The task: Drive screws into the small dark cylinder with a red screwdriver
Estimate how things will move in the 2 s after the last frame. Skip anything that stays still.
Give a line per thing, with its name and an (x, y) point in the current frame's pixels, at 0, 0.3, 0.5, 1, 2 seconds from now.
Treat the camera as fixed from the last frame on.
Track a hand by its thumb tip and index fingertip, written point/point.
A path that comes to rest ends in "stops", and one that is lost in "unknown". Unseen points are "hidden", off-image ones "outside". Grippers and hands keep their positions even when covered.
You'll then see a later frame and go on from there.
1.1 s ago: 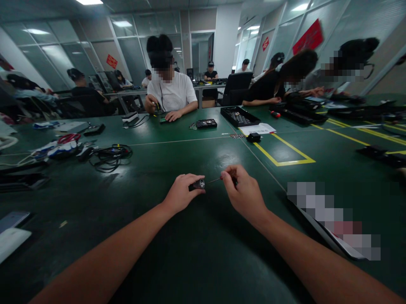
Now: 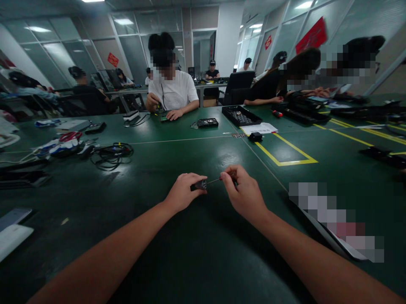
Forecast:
small dark cylinder: (199, 185) (199, 184) (199, 184) (199, 184) (206, 180)
red screwdriver: (222, 177) (223, 177) (222, 176) (222, 177) (242, 159)
small round metal insert: (204, 184) (203, 183) (203, 183) (203, 183) (224, 181)
left hand: (205, 191)/(208, 178) (205, 190)/(207, 177) (205, 191)/(207, 177) (205, 190)/(207, 177) (210, 183)/(212, 178)
right hand: (222, 174)/(222, 175) (223, 173)/(224, 174) (223, 173)/(224, 174) (222, 174)/(222, 175) (246, 163)/(245, 156)

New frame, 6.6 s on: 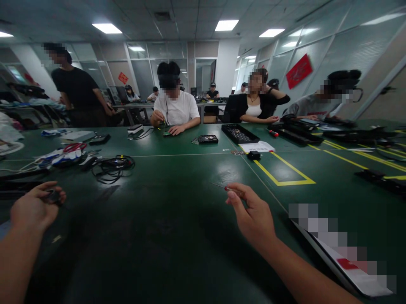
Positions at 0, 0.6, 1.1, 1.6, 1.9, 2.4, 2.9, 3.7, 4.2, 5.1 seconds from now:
small dark cylinder: (52, 196) (146, 183) (192, 184) (200, 197) stops
red screwdriver: (227, 189) (232, 189) (237, 190) (227, 199) (231, 194) (226, 192) (226, 198) (226, 196) (225, 194) (232, 189)
small round metal insert: hidden hidden (192, 183) (204, 197) stops
left hand: (55, 196)/(57, 187) (146, 182)/(146, 171) (198, 192)/(197, 178) (202, 201)/(208, 189) (203, 200)/(208, 189) (204, 202)/(209, 188) (206, 202)/(210, 193) (206, 203)/(209, 191) stops
right hand: (229, 192)/(225, 187) (227, 190)/(224, 186) (228, 188)/(229, 196) (231, 190)/(226, 194) (235, 183)/(232, 187) (228, 188)/(225, 190) (232, 189)/(225, 190) (231, 188)/(226, 188) (231, 189)/(226, 187) (238, 181)/(235, 186)

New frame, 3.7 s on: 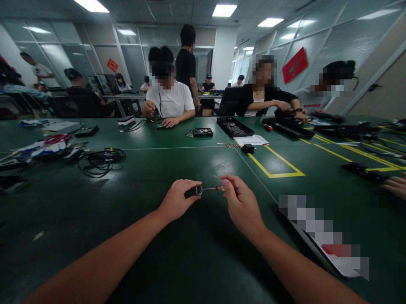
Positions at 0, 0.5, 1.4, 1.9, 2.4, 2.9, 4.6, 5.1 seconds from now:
small dark cylinder: (195, 191) (194, 190) (195, 191) (196, 193) (194, 190) (190, 187) (28, 193) (22, 193)
red screwdriver: (218, 188) (218, 186) (225, 182) (221, 185) (223, 184) (223, 183) (220, 185) (219, 186)
left hand: (199, 196)/(202, 184) (198, 195)/(202, 183) (199, 195)/(202, 183) (201, 199)/(204, 185) (200, 194)/(201, 181) (200, 189)/(196, 187) (26, 184)/(24, 182) (22, 192)/(20, 184)
right hand: (224, 180)/(218, 181) (224, 181)/(218, 180) (231, 174)/(228, 178) (225, 179)/(222, 182) (227, 178)/(224, 180) (229, 177)/(225, 179) (224, 180)/(221, 182) (223, 181)/(220, 182)

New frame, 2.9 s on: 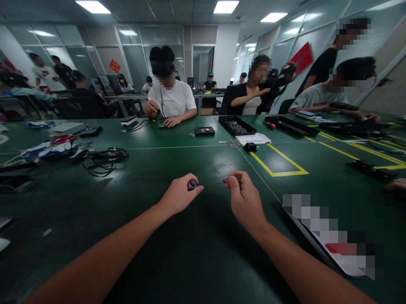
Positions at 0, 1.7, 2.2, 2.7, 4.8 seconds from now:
small dark cylinder: (192, 185) (37, 191) (31, 191) (31, 192) (37, 191)
left hand: (202, 187)/(198, 185) (35, 183)/(33, 181) (32, 190)/(29, 182) (34, 188)/(30, 181) (38, 190)/(35, 181)
right hand: (231, 175)/(227, 178) (226, 178)/(223, 180) (225, 179)/(222, 180) stops

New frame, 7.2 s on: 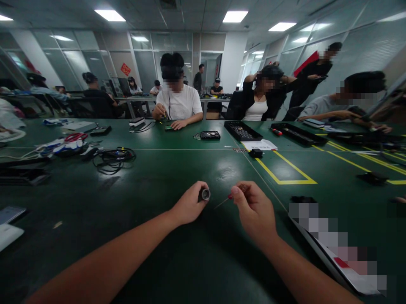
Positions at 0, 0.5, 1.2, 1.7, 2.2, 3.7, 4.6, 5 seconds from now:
red screwdriver: (230, 198) (227, 189) (225, 192) (225, 189) (225, 190) (226, 188) (228, 186) (227, 191)
right hand: (233, 187)/(232, 192) (232, 186)/(229, 183) (232, 186)/(225, 187) (232, 187)/(226, 183) (232, 186)/(226, 186) (233, 184)/(228, 182) (236, 179)/(232, 182) (235, 181)/(228, 185)

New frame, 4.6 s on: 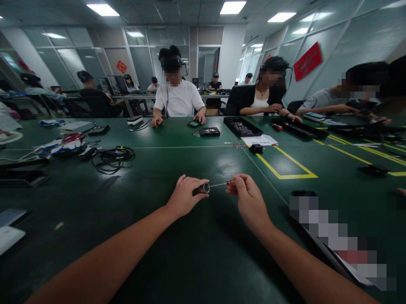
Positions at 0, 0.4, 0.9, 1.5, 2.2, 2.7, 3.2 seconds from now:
small dark cylinder: (202, 188) (203, 190) (201, 188) (202, 189) (203, 196) (202, 192) (211, 198)
red screwdriver: (228, 182) (228, 188) (226, 184) (231, 182) (227, 186) (232, 183) (238, 178)
small round metal insert: (206, 187) (207, 189) (205, 187) (205, 188) (207, 197) (221, 198) (221, 198)
left hand: (206, 195)/(209, 182) (208, 195)/(211, 182) (206, 194)/(209, 182) (205, 195)/(208, 183) (206, 199)/(212, 188) (207, 196)/(209, 185) (215, 202)/(216, 194)
right hand: (237, 175)/(232, 179) (236, 177)/(229, 182) (233, 178)/(229, 179) (238, 173)/(236, 179) (231, 178)/(228, 183) (236, 177)/(232, 179) (246, 173)/(240, 175)

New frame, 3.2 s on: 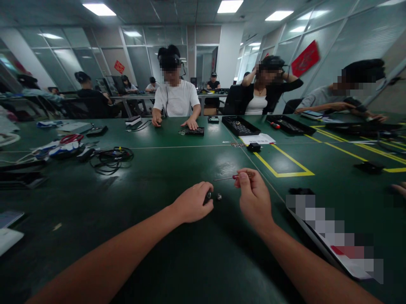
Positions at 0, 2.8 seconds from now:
small dark cylinder: (208, 197) (52, 188)
red screwdriver: (235, 177) (227, 182)
left hand: (212, 201)/(214, 193) (51, 183)/(50, 177)
right hand: (242, 172)/(237, 174) (233, 176)/(228, 178)

